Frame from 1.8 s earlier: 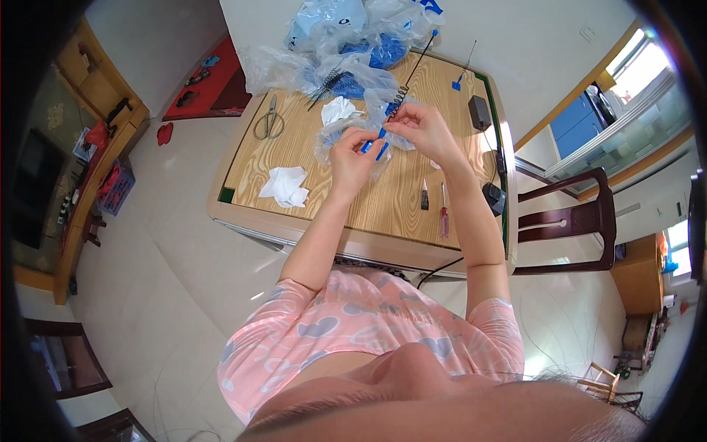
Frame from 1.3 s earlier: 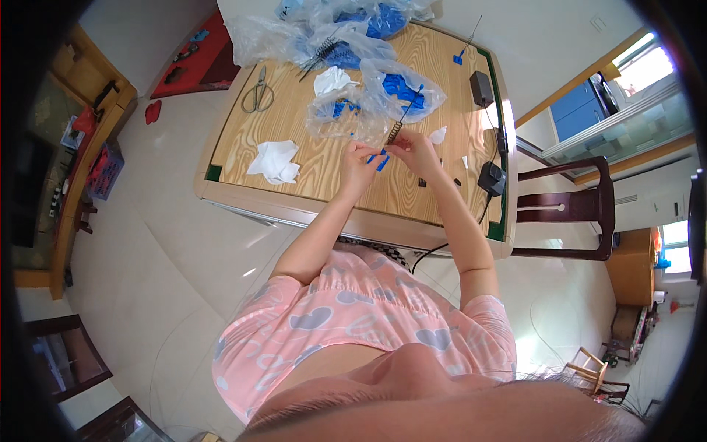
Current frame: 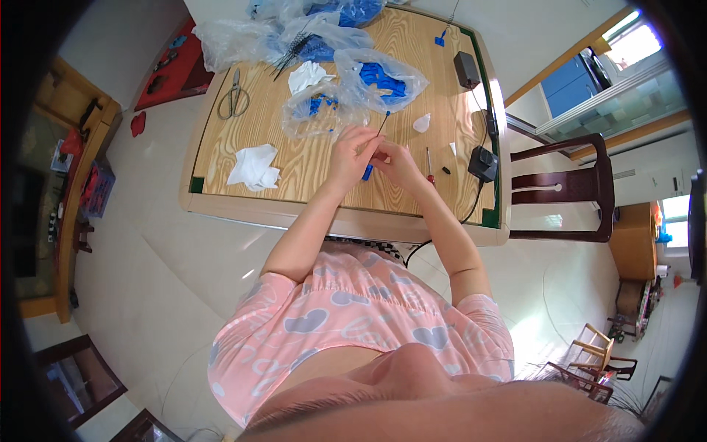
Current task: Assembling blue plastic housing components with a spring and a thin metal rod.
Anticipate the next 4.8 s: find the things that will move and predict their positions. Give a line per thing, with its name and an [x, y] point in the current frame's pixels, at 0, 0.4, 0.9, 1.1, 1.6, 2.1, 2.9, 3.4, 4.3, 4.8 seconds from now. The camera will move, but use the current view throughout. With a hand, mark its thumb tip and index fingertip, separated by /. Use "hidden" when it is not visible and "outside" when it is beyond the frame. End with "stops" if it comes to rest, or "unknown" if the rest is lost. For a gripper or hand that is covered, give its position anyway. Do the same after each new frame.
blue plastic part with spring and metal rod: [378, 135] [374, 141] [365, 143] stops
left hand: [379, 143]/[379, 133] [378, 146]/[380, 142] [370, 144]/[375, 143] stops

